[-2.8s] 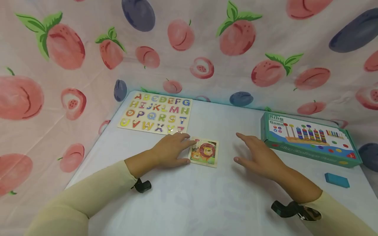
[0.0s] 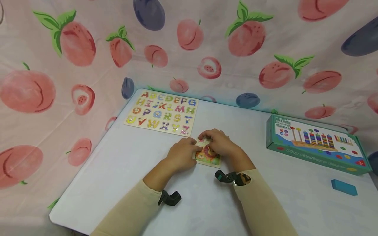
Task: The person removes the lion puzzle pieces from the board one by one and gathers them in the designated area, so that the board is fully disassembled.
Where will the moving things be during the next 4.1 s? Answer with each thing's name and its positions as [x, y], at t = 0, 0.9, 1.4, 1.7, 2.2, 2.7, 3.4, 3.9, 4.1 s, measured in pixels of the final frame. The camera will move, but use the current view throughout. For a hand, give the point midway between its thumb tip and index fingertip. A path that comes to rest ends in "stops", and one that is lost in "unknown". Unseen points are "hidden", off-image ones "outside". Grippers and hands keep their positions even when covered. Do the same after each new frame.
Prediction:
white puzzle piece with red label: [202, 141] [202, 141] [203, 139] [210, 139] [227, 144] [230, 147] stops
right hand: [205, 142] [203, 140] [204, 137] [210, 138] [228, 140] [231, 142] [233, 138] [232, 133] [227, 134]

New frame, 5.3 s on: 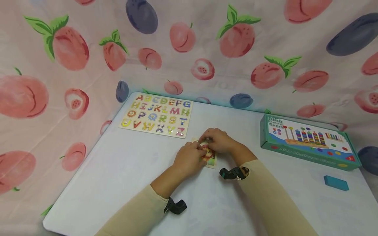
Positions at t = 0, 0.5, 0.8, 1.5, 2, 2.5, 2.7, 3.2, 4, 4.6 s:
puzzle piece with top of mane: [204, 144] [204, 144] [204, 143] [205, 143] [205, 142] [211, 141] [215, 141] [227, 144] [236, 147] [234, 148]
right hand: [204, 144] [204, 145] [204, 145] [203, 143] [204, 141] [210, 140] [214, 140] [227, 143] [235, 147] [234, 146]

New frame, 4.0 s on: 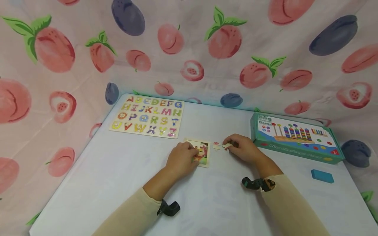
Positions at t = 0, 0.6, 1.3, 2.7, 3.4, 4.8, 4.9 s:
right hand: [226, 145] [226, 145] [227, 144] [206, 142] [206, 146] [205, 143] [206, 142]

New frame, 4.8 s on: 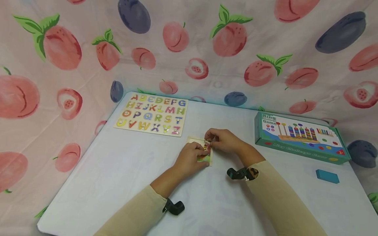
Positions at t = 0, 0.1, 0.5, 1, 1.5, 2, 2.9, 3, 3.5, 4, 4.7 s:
corner puzzle piece with dark leaves: [208, 142] [208, 142] [217, 142] [231, 144] [239, 148] [241, 148] [239, 147] hidden hidden hidden [241, 148]
left hand: [210, 158] [210, 158] [210, 158] [210, 158] [210, 158] [210, 158] [209, 160] [209, 161] [209, 160] [201, 161] [189, 158]
right hand: [209, 141] [209, 141] [218, 141] [232, 142] [240, 145] [242, 147] [237, 143] [235, 144] [222, 140] [205, 140] [194, 144]

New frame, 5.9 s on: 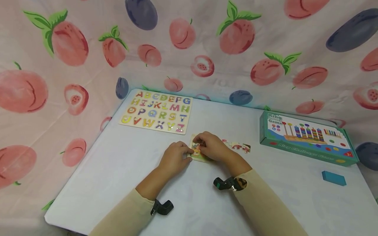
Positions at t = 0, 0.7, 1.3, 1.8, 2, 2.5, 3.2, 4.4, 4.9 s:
puzzle piece with green foliage: [196, 145] [195, 145] [195, 144] [203, 145] [209, 145] [222, 149] [221, 151] stops
right hand: [197, 145] [196, 143] [196, 143] [204, 140] [210, 142] [222, 147] [223, 149] [222, 141] [205, 144]

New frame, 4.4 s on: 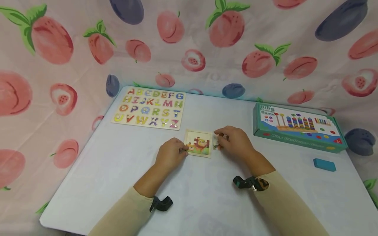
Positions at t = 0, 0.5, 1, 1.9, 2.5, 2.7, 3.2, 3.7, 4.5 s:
puzzle piece with lion face: [201, 143] [200, 143] [200, 142] [201, 142] [215, 142] [221, 142] [227, 148] stops
left hand: [188, 152] [194, 152] stops
right hand: [216, 136] [200, 139] [201, 142] [201, 138] [216, 138] [222, 139] [229, 145] stops

